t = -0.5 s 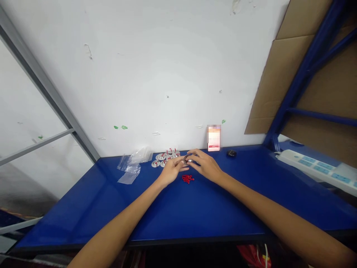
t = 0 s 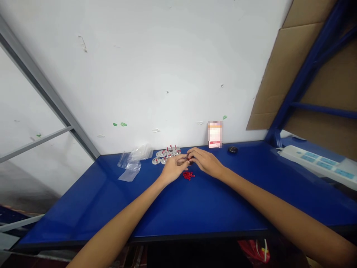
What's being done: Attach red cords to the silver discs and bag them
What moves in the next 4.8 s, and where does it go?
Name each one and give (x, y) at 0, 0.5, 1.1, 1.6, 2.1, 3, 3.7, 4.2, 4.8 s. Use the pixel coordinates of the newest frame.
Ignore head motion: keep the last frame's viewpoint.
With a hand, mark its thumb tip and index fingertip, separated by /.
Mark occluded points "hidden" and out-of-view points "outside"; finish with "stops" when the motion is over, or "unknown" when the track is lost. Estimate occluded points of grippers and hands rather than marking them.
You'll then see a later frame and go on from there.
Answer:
silver disc: (185, 159) (178, 154) (179, 155) (180, 156) (182, 157) (182, 156) (189, 158) (204, 155) (201, 157)
short red cord: (188, 158) (184, 169) hidden hidden hidden hidden hidden hidden hidden
left hand: (191, 162)/(193, 157) (178, 156)/(180, 155) (177, 156)/(181, 154) (178, 157)/(181, 155) (179, 158)/(183, 156) (179, 157)/(182, 155) (189, 157)/(185, 159) (176, 153)/(177, 153) (174, 154)/(175, 155)
right hand: (192, 159)/(188, 161) (187, 169)/(186, 170) (218, 121)/(223, 120) (220, 126)/(222, 122) (218, 126)/(222, 122) (220, 126)/(224, 123) (190, 162)/(195, 166) (207, 156)/(212, 160) (203, 157)/(212, 163)

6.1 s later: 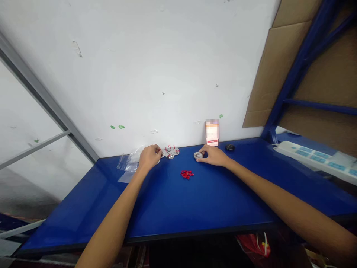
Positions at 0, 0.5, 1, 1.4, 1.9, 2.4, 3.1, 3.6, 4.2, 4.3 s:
silver disc: (160, 155) (169, 154) (181, 157) (183, 159) (182, 161) (178, 154) (186, 158) (199, 155) stops
short red cord: hidden hidden (184, 153) (187, 158) (186, 161) (185, 171) hidden hidden hidden hidden
left hand: (160, 152)/(161, 153) (175, 153)/(174, 155) (184, 157)/(184, 155) (187, 160)/(185, 159) (186, 158)/(185, 160) (177, 152)/(176, 156) (185, 156)/(184, 158) (175, 151)/(176, 155) (157, 149)/(159, 152) (157, 150)/(159, 152)
right hand: (198, 160)/(199, 155) (199, 161)/(196, 148) (188, 161)/(186, 157) (191, 161)/(187, 160) (191, 164)/(189, 162) (189, 172)/(187, 171) (190, 157)/(192, 161) (201, 151)/(207, 157) (204, 145)/(206, 150) (206, 144)/(205, 147)

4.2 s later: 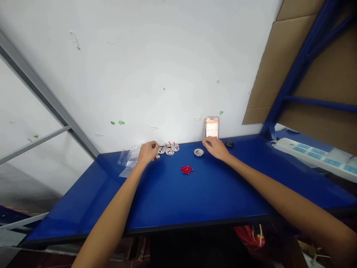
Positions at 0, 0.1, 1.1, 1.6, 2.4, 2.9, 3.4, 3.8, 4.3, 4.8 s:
silver disc: (161, 150) (161, 150) (173, 148) (181, 153) (175, 148) (180, 151) (187, 153) (199, 151) stops
short red cord: hidden hidden (175, 144) (184, 150) (185, 154) hidden hidden hidden hidden hidden
left hand: (157, 145)/(159, 149) (157, 147)/(158, 149) (176, 146)/(174, 147) (183, 153)/(182, 152) (181, 149)/(181, 145) (186, 151)/(185, 146) (189, 155)/(189, 152) (182, 151)/(181, 148) (173, 148)/(174, 146) (160, 152)/(161, 150)
right hand: (204, 142)/(205, 146) (205, 141)/(205, 144) (203, 138)/(202, 139) (187, 155)/(185, 153) (188, 155)/(188, 156) (186, 158)/(185, 153) (189, 163)/(184, 152) (201, 154)/(199, 146) (198, 155)/(197, 145) (200, 149)/(198, 151)

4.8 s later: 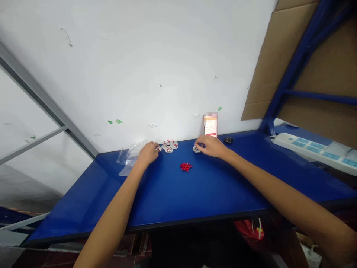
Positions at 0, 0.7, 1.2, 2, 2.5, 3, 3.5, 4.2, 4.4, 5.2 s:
silver disc: (158, 149) (181, 149) (182, 153) (176, 149) (184, 149) (198, 149) (198, 149) (198, 149) (198, 149) hidden
silver disc: (154, 155) (154, 155) (154, 155) (154, 155) (154, 155) (154, 155) (158, 149) (183, 153) (183, 151) (180, 148)
left hand: (159, 149)/(160, 148) (182, 149)/(181, 149) (187, 153)/(188, 151) (178, 147)/(178, 145) (181, 145)/(181, 146) (160, 144)/(160, 147) (164, 148)/(163, 150) (186, 155)/(187, 148) (185, 155)/(186, 147) (181, 147)/(181, 146)
right hand: (199, 145)/(198, 148) (187, 152)/(181, 148) (188, 156)/(186, 156) (189, 164)/(185, 161) (189, 147)/(191, 151) (199, 143)/(207, 149) (198, 140)/(202, 146) (188, 154)/(188, 152) (189, 152)/(188, 151) (186, 151)/(186, 146)

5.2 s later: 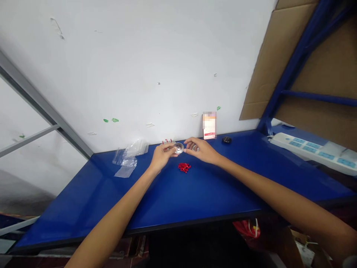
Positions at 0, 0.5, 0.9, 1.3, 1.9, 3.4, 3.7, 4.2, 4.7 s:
silver disc: (178, 148) (197, 145) (195, 149) (195, 149) hidden hidden hidden hidden hidden
silver disc: (167, 150) (167, 150) (167, 150) (167, 149) (174, 142) (175, 147) (174, 148) (181, 148) (195, 148)
left hand: (180, 147)/(179, 146) (178, 147)/(177, 146) (167, 146)/(168, 145) (175, 157)/(171, 145) (176, 144)/(175, 135) (179, 149)/(178, 141) (180, 150)/(178, 142) (181, 150)/(180, 145) (170, 146)/(170, 145)
right hand: (184, 151)/(184, 146) (198, 143)/(205, 148) (195, 141)/(207, 149) (196, 142)/(206, 148) (189, 144)/(191, 148) (188, 160)/(194, 160) (189, 164)/(187, 165) (184, 156)/(181, 151) (199, 147)/(198, 148)

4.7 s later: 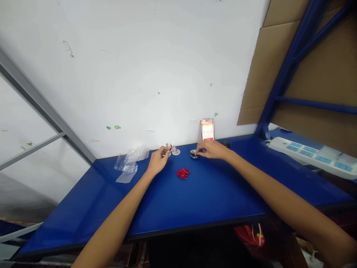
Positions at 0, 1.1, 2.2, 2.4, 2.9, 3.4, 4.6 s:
silver disc: hidden (166, 153) (180, 154) (179, 154) (175, 151) (174, 152) (194, 154)
left hand: (170, 151)/(170, 151) (165, 150)/(162, 143) (184, 159)/(183, 151) (186, 161)/(184, 149) (175, 150)/(172, 144) (181, 155)/(178, 148) (169, 158)/(171, 155)
right hand: (199, 152)/(197, 153) (206, 137)/(203, 136) (184, 155)/(183, 155) (185, 159)/(185, 157) (185, 159)/(184, 159) (185, 160)/(183, 153) (197, 153)/(196, 153)

